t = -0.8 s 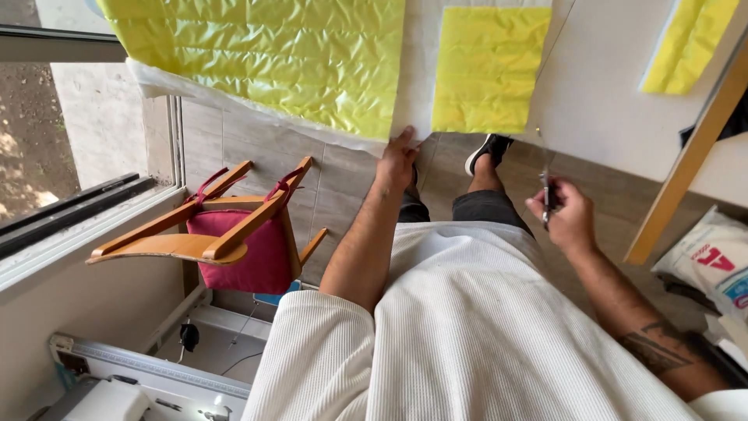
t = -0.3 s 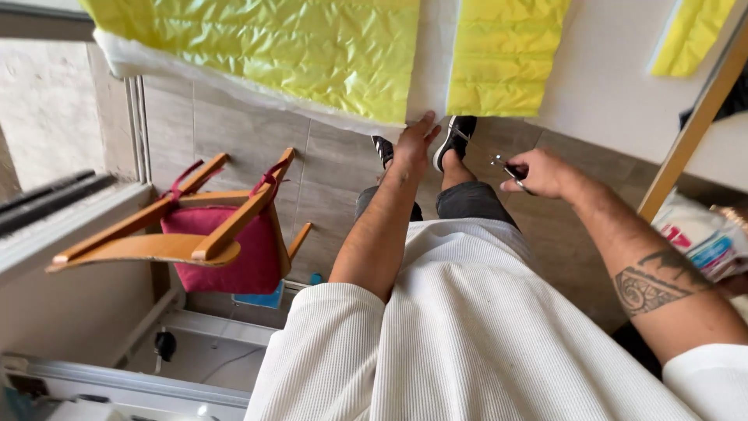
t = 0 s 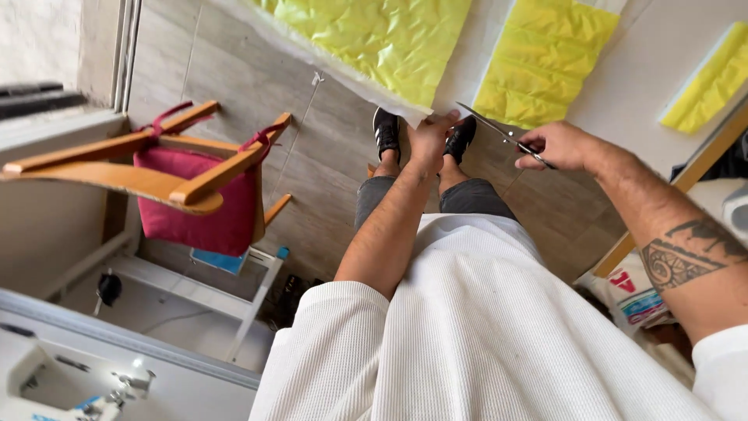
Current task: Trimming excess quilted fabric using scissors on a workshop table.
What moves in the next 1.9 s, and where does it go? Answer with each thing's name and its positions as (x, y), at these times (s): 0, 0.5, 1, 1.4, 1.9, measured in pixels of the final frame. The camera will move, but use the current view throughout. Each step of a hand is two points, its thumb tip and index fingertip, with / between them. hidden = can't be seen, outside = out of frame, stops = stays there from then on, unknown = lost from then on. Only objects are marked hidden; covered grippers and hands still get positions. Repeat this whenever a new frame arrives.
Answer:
black-handled metal scissors: (510, 138) (495, 123) (495, 124) (525, 174) (534, 191)
left hand: (460, 106)/(450, 110) (456, 113)/(442, 108) (454, 117)/(441, 113) (450, 120)/(435, 112) (466, 146)/(459, 140)
right hand: (518, 164)/(519, 154) (509, 146)/(510, 136) (510, 146)/(514, 140) (521, 191)/(523, 178) (529, 218)/(532, 209)

